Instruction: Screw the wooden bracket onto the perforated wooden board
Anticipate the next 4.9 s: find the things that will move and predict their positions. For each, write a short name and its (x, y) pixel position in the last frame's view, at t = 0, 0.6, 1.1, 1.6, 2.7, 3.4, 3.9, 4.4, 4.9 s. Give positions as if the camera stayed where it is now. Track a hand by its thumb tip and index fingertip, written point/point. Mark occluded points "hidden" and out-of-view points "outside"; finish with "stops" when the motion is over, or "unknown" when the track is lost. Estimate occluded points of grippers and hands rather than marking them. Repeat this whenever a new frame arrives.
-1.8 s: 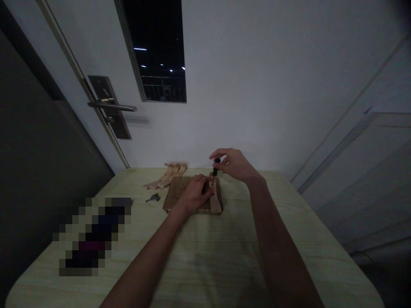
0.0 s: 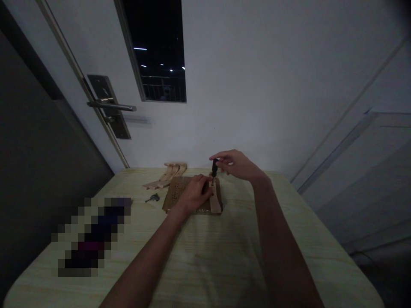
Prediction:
right hand: (216, 164)/(209, 161) (211, 166)/(218, 166) (210, 164)/(211, 166) (214, 164)/(208, 162) (208, 166)/(217, 164) (216, 165)/(209, 162) (216, 163)/(216, 161) (213, 165)/(217, 164) (211, 165)/(213, 166)

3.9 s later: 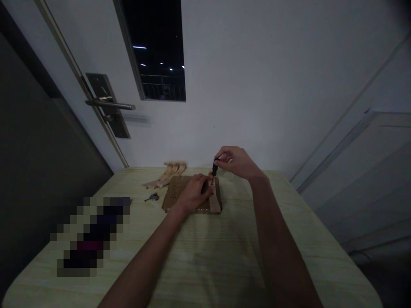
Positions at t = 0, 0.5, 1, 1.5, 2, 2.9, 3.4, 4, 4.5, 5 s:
right hand: (216, 163)/(216, 161) (212, 164)/(216, 163) (210, 164)/(213, 165) (216, 161)/(208, 160) (217, 159)/(210, 159) (208, 165)/(212, 165) (211, 163)/(208, 163) (217, 164)/(210, 160) (212, 165)/(217, 162) (213, 165)/(210, 159)

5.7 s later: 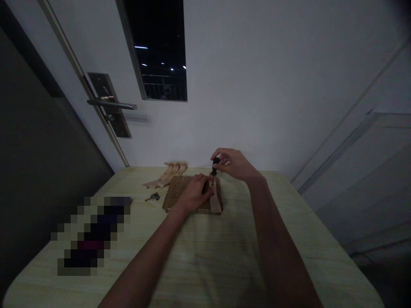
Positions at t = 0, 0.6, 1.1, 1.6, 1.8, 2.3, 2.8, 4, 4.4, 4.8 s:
right hand: (215, 166)/(212, 162) (213, 168)/(218, 164) (211, 165)/(210, 165) (218, 164)/(208, 160) (216, 164)/(210, 162) (211, 166)/(212, 164) (211, 166)/(221, 165) (218, 162)/(209, 157) (216, 161)/(210, 158) (210, 165)/(217, 165)

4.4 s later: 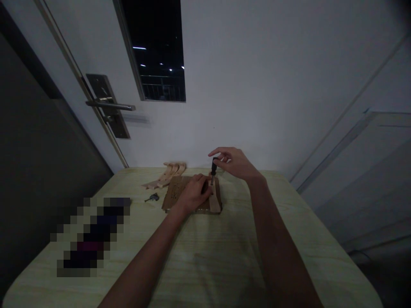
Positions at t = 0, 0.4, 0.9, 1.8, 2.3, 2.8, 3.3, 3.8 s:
right hand: (215, 161)/(209, 158) (209, 165)/(216, 165) (208, 164)/(209, 166) (210, 165)/(211, 166) (210, 164)/(211, 165) (213, 167)/(206, 164) (207, 167)/(212, 166) (209, 166)/(210, 163)

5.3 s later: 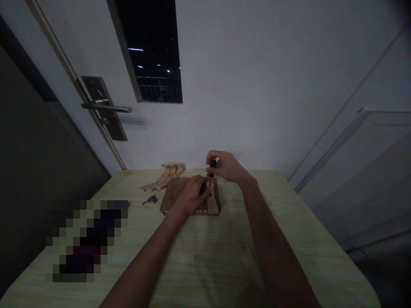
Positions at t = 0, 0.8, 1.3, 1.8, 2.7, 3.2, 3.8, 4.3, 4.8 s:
right hand: (207, 171)/(209, 167) (209, 169)/(200, 167) (208, 170)/(207, 169) (206, 172)/(213, 171) (204, 167)/(208, 164) stops

